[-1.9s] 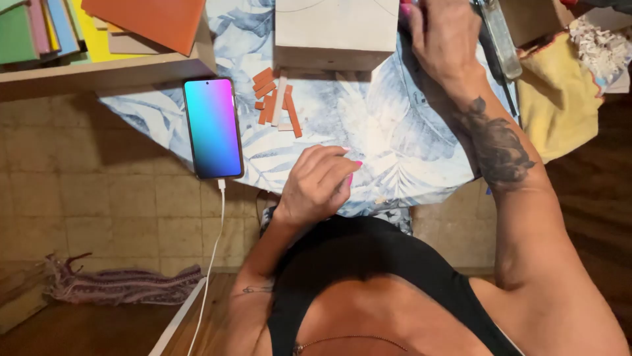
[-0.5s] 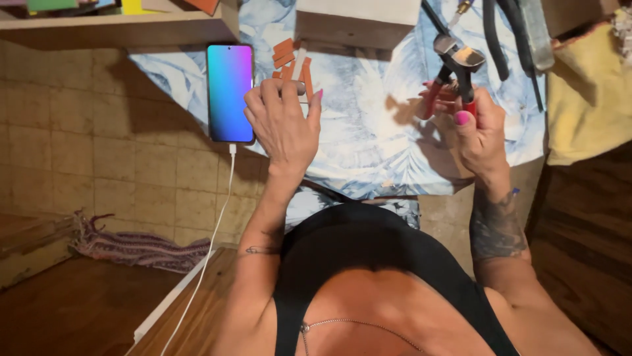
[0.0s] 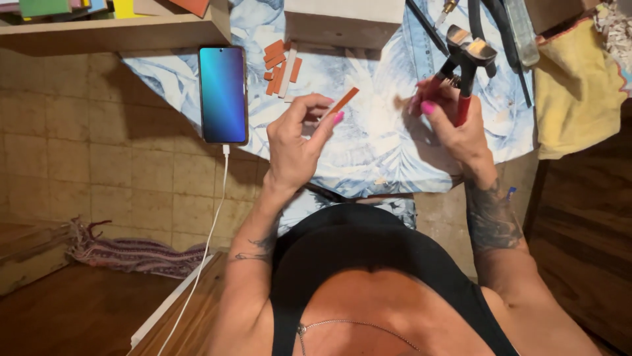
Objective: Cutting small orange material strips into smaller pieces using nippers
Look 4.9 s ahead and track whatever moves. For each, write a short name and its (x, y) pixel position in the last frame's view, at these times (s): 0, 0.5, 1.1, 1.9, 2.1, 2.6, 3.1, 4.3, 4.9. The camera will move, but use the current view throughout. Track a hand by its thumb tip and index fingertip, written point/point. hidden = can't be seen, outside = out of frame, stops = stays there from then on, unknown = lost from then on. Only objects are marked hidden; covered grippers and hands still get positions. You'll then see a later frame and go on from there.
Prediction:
red-handled tile nippers: (461, 67) (438, 57) (421, 80) (400, 95) (399, 96) (396, 97) (397, 96) (398, 88) (395, 83)
long orange tile strip: (343, 102) (364, 121) (337, 120) (333, 101) (333, 101) (330, 100) (330, 100) (332, 91) (327, 89)
left hand: (337, 115)/(329, 105) (355, 131)/(356, 120) (344, 118)/(346, 113) (342, 104)/(343, 99) (343, 105)/(343, 101) (340, 105)/(341, 100) (340, 103)/(340, 100) (325, 86)/(331, 83) (321, 84)/(328, 86)
right hand: (423, 104)/(417, 87) (369, 119)/(387, 96) (397, 110)/(396, 108) (440, 111)/(420, 87) (440, 111)/(420, 88) (439, 114)/(417, 90) (439, 115)/(417, 88) (425, 100)/(424, 89) (422, 94)/(427, 89)

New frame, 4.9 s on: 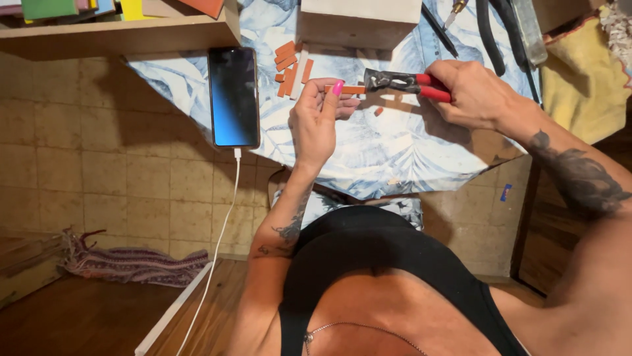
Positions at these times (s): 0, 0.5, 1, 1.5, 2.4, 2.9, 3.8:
right hand: (432, 94)/(436, 89) (440, 99)/(423, 71) (438, 99)/(420, 73) (438, 101)/(419, 77) (438, 104)/(418, 79) (438, 105)/(421, 81) (443, 107)/(420, 82)

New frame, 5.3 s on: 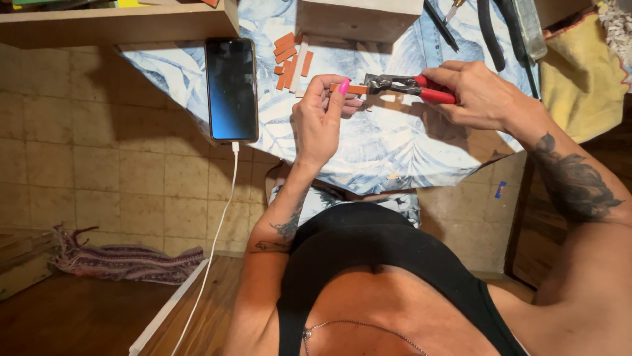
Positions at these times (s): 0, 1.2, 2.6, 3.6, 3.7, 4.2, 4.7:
right hand: (442, 103)/(422, 78) (431, 95)/(421, 76) (432, 96)/(418, 76) (435, 99)/(420, 79) (426, 96)/(421, 74) stops

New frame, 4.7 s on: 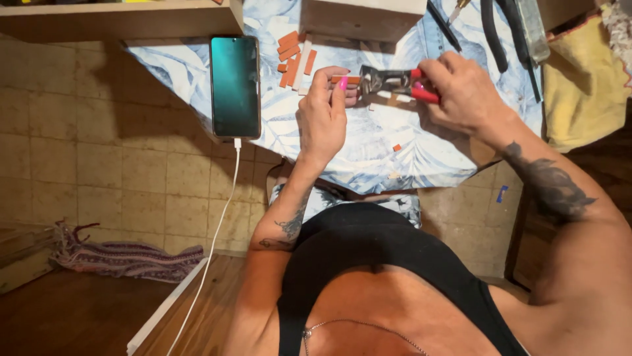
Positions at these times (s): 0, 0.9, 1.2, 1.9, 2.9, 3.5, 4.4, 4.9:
long orange tile strip: (347, 80) (352, 85) (353, 85) (353, 85) (354, 86) stops
left hand: (341, 83)/(347, 75) (348, 84)/(353, 80) (348, 84)/(353, 80) (348, 85)/(353, 81) (344, 88)/(353, 65) (347, 85)/(363, 72) (349, 81)/(367, 67) (349, 80)/(367, 66)
right hand: (427, 93)/(426, 72) (431, 92)/(416, 65) (440, 96)/(416, 65) (438, 95)/(415, 69) (432, 98)/(423, 78) (433, 101)/(427, 84) (441, 105)/(416, 71) (441, 107)/(414, 74)

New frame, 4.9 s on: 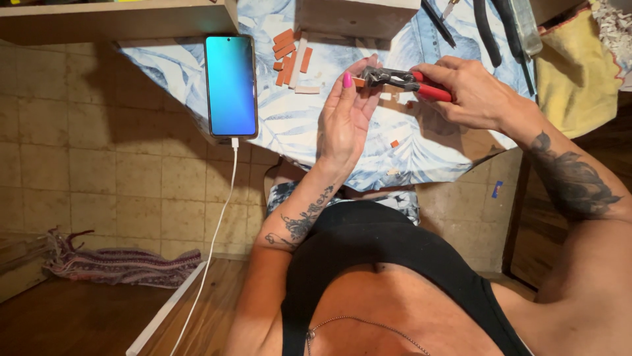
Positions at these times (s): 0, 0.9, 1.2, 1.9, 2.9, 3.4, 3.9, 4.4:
red-handled tile nippers: (404, 80) (406, 84) (410, 79) (413, 82) (450, 80) (452, 66) (451, 81) (432, 98)
long orange tile strip: (358, 82) (361, 83) (364, 82) (367, 84) (378, 82) (379, 90) (384, 88) (390, 84)
left hand: (349, 78)/(366, 63) (351, 80)/(368, 64) (354, 80)/(369, 63) (359, 82)/(375, 62) (369, 76)/(392, 66) (370, 81)/(393, 72) (376, 80)/(396, 67) (382, 81)/(383, 68)
right hand: (440, 103)/(411, 71) (437, 97)/(433, 88) (437, 96)/(426, 79) (443, 103)/(422, 75) (442, 110)/(440, 101) (392, 108)/(409, 90) (428, 105)/(421, 101) (449, 117)/(445, 91)

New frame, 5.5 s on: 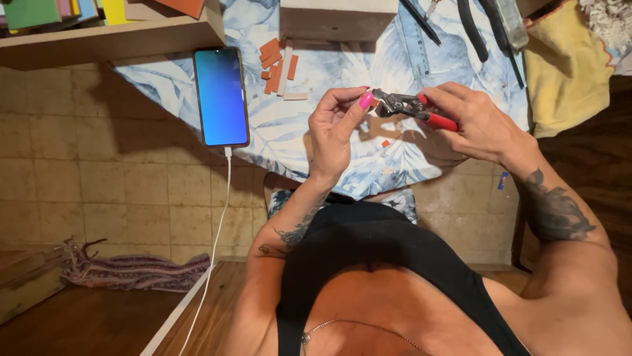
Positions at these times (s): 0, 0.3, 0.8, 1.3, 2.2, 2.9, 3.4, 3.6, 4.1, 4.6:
left hand: (366, 99)/(364, 90) (367, 100)/(364, 91) (364, 107)/(364, 96) (364, 108)/(364, 98) (362, 109)/(361, 99) (361, 110)/(358, 100) (360, 110)/(359, 100) (361, 110)/(360, 100) (360, 111)/(359, 100) (355, 110)/(356, 99)

